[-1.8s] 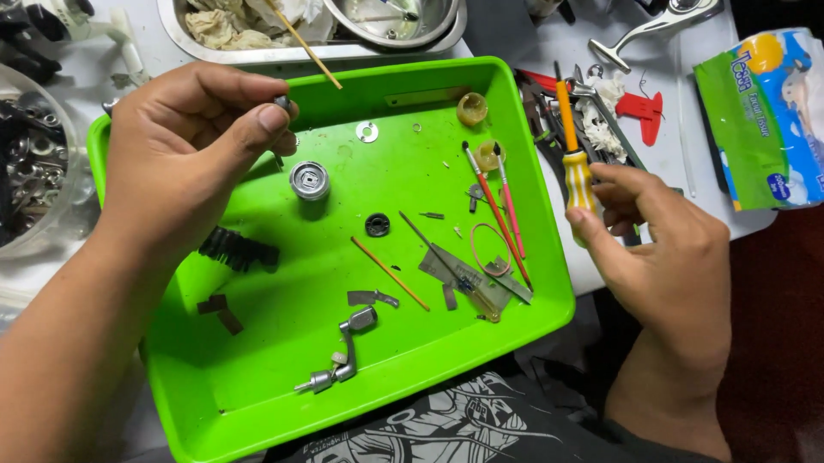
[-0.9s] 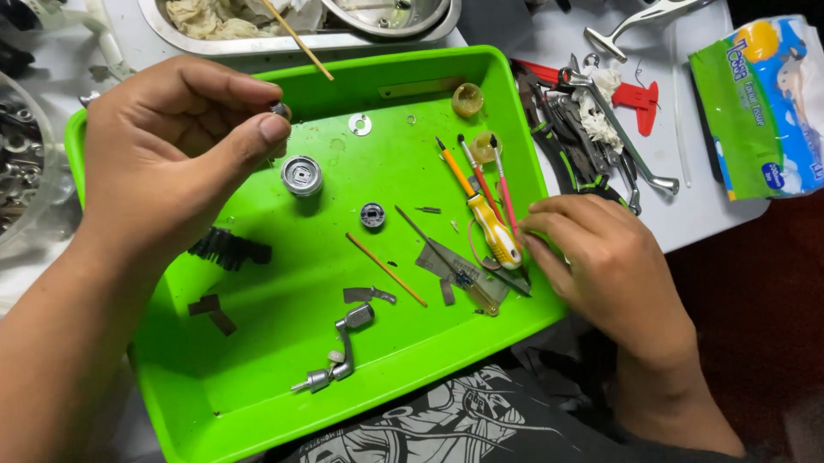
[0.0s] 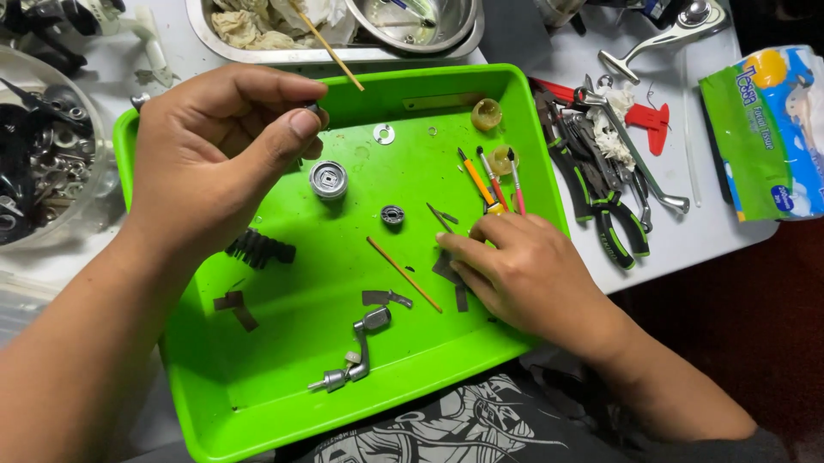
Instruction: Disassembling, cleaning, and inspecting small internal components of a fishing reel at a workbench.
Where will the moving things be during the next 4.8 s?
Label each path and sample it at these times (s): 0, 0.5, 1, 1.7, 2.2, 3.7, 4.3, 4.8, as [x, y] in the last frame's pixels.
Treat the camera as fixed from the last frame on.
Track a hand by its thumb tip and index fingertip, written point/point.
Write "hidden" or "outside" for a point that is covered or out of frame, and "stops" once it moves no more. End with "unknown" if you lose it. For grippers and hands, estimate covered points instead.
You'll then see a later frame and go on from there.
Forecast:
small metal reel part: [313, 111] [293, 114] hidden hidden hidden hidden hidden outside
gray sandpaper strip: [445, 266] [442, 270] [453, 276] [418, 207] [411, 230] [393, 223] [479, 310] [467, 296]
tiny sandpaper scrap: hidden hidden hidden hidden hidden [433, 255] [445, 168] [457, 80]
left hand: [314, 122]/[316, 95] [287, 107]/[311, 96] [309, 126]/[313, 110] [379, 186]/[379, 170] [399, 231]/[396, 227] [391, 213]/[392, 219] [346, 140]/[377, 92] outside
right hand: [452, 263]/[443, 241] [444, 261]/[462, 258] [459, 264]/[465, 259] [450, 224]/[452, 214] [426, 233]/[418, 221] [441, 246]/[432, 250] [509, 299]/[517, 303] [460, 58]/[460, 64]

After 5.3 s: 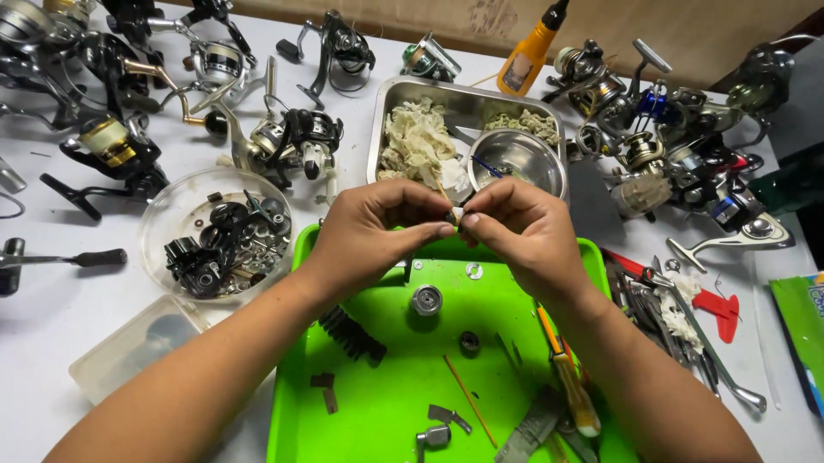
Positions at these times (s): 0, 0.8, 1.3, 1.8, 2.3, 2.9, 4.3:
left hand: [449, 230]/[448, 204] [457, 235]/[459, 215] [452, 232]/[454, 213] [455, 229]/[455, 206] [448, 226]/[442, 193] [453, 234]/[450, 187] [456, 226]/[460, 216]
right hand: [466, 221]/[468, 208] [468, 230]/[468, 215] [465, 231]/[466, 216] [465, 229]/[463, 209] [454, 235]/[451, 216] [459, 237]/[456, 225] [466, 231]/[468, 210]

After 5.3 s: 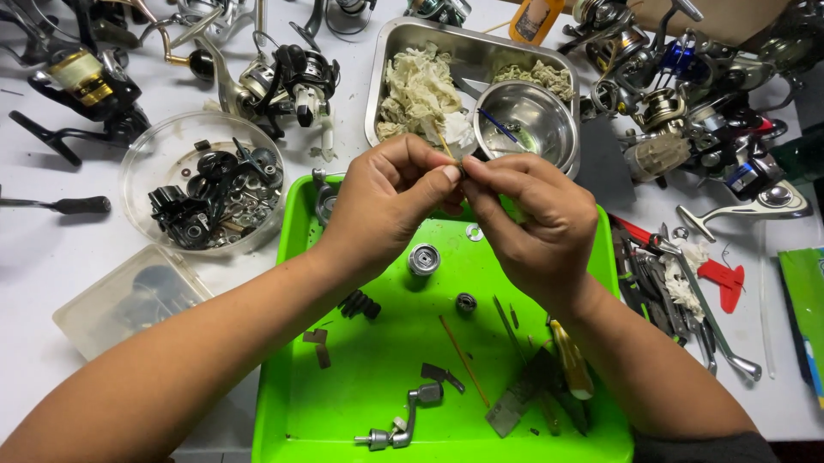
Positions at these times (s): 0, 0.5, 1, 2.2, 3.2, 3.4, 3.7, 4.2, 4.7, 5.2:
left hand: [461, 173]/[456, 169] [465, 178]/[462, 170] [466, 181]/[463, 175] [467, 183]/[464, 178] [448, 160]/[456, 141] [452, 169]/[461, 156] [459, 177]/[466, 161] [468, 181]/[462, 169] [460, 170]/[459, 162] [457, 173]/[452, 163]
right hand: [463, 179]/[467, 168] [465, 178]/[468, 173] [469, 181]/[468, 170] [466, 187]/[469, 180] [489, 178]/[508, 124] [485, 179]/[489, 152] [481, 185]/[478, 172] [470, 188]/[470, 185] [465, 181]/[478, 156] [459, 179]/[459, 167]

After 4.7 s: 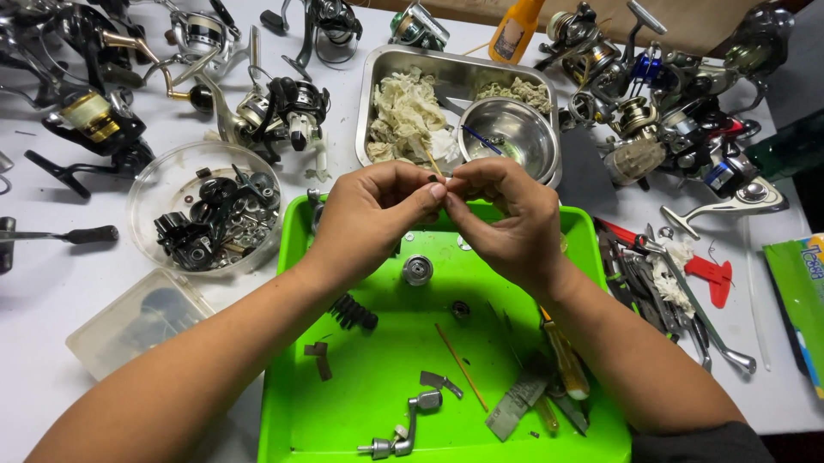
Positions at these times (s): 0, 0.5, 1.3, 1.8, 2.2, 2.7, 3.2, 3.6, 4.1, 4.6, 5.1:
left hand: [443, 186]/[442, 178] [439, 188]/[435, 179] [441, 193]/[445, 171] [432, 189]/[436, 182] [437, 189]/[441, 180] [428, 194]/[433, 191] [424, 199]/[432, 197] [437, 196]/[439, 192] [430, 193]/[435, 188] [430, 198]/[432, 196] [432, 198]/[433, 199]
right hand: [447, 195]/[457, 172] [441, 194]/[439, 183] [453, 190]/[448, 174] [452, 195]/[448, 179] [454, 189]/[448, 179] [448, 196]/[445, 185] [444, 196]/[441, 187] [445, 196]/[442, 190] [441, 197]/[441, 189] [442, 202]/[437, 189] [444, 204]/[445, 191]

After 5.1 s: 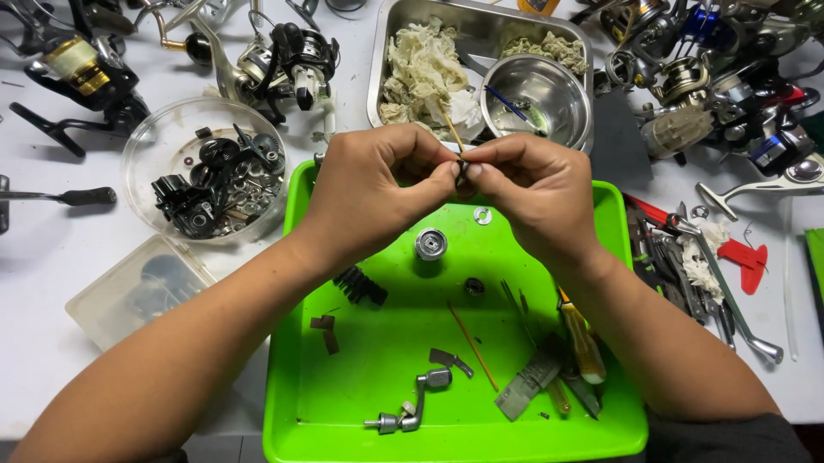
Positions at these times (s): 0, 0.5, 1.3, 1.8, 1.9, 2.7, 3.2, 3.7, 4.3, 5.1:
small metal reel part: [461, 168] [464, 156] [470, 155] [469, 154] [472, 153] [476, 156] [475, 155] [477, 150] [481, 148] [476, 158]
left hand: [453, 166]/[455, 167] [459, 155]/[463, 155] [467, 164]/[469, 156] [465, 156]/[463, 160] [465, 159]/[466, 156] [469, 161]/[476, 154] [467, 160]/[471, 153] [469, 157]/[471, 150] [475, 156]/[471, 155] [470, 162]/[476, 150]
right hand: [465, 173]/[466, 158] [470, 163]/[469, 149] [477, 166]/[477, 156] [471, 162]/[475, 164] [472, 166]/[476, 158] [481, 166]/[487, 156] [479, 166]/[484, 160] [476, 166]/[482, 156] [475, 166]/[497, 147] [474, 170]/[528, 162]

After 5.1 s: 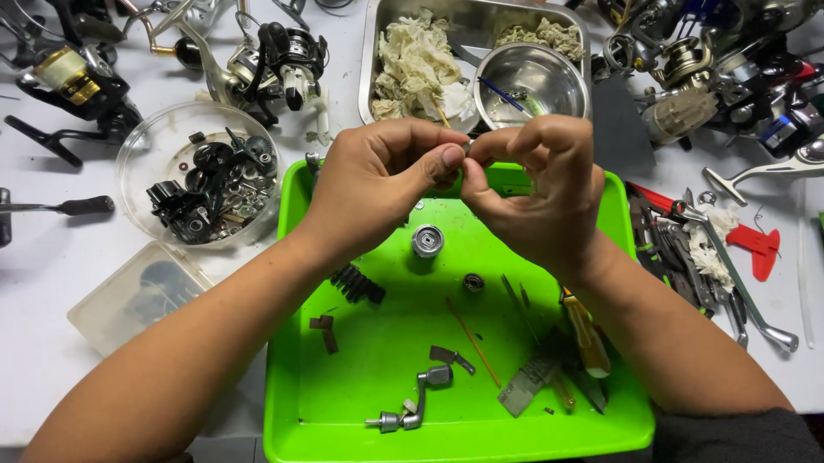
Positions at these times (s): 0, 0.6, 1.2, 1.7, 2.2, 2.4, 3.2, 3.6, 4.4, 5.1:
small metal reel part: [465, 150] [460, 146] [455, 141] [461, 143] [465, 148] [462, 148] [459, 149] [458, 149] [441, 131] [455, 142]
tiny sandpaper scrap: hidden hidden [446, 137] [452, 139] [460, 145] [451, 145] [462, 148] [461, 148] [459, 143] [457, 139]
left hand: [458, 155]/[465, 142] [456, 160]/[465, 147] [454, 154]/[462, 122] [457, 151]/[464, 129] [455, 156]/[463, 137] [455, 158]/[466, 132] [452, 160]/[459, 130] [456, 164]/[463, 133] [441, 142]/[434, 124] [446, 146]/[452, 134]
right hand: [464, 163]/[517, 152] [456, 180]/[496, 182] [460, 156]/[464, 154] [461, 152]/[466, 150] [458, 164]/[462, 158] [462, 163]/[459, 155] [471, 153]/[468, 148] [471, 152]/[468, 145] [442, 155]/[447, 142] [466, 153]/[468, 137]

